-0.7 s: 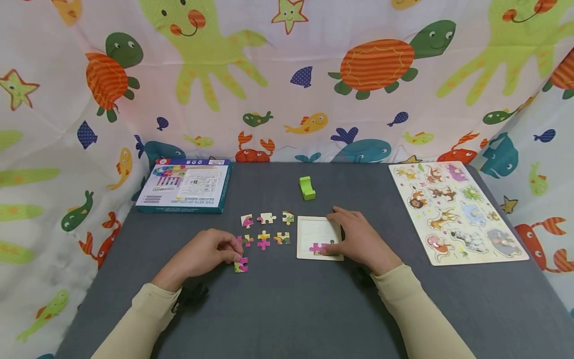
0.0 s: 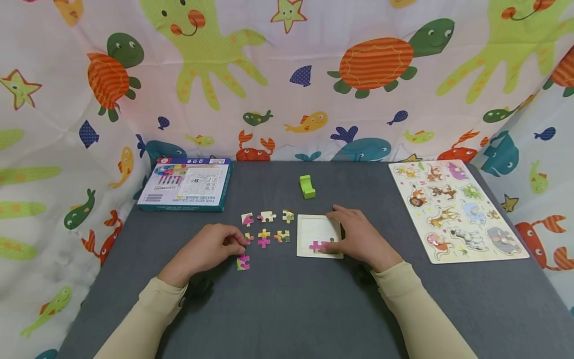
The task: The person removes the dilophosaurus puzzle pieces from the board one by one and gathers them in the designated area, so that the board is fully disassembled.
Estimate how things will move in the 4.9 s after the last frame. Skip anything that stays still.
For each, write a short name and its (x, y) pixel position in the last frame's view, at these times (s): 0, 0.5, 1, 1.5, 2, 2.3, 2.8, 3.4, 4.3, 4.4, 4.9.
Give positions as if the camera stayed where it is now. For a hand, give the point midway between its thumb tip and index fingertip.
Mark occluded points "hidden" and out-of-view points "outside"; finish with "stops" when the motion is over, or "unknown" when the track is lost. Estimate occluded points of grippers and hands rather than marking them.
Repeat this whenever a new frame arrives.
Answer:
pink puzzle piece: (317, 246) (317, 246) (317, 246) (317, 246) (325, 248) (324, 248) (321, 247) (290, 243) (266, 262) stops
left hand: (249, 248) (309, 241) (320, 246) (319, 246) (319, 245) (320, 244) (320, 240) (290, 237) (264, 254) (264, 253) (315, 240)

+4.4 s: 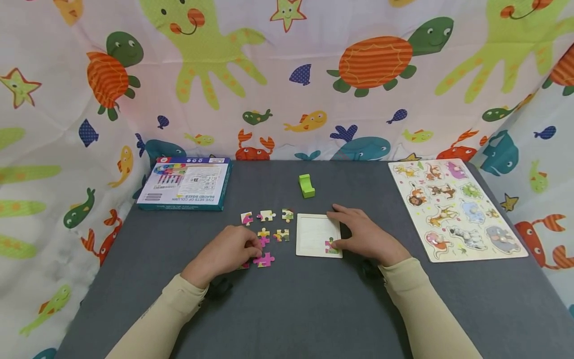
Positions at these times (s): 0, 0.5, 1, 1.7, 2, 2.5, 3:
left hand: (264, 252) (314, 239) (336, 242) (335, 242) (334, 235) (336, 236) (331, 232)

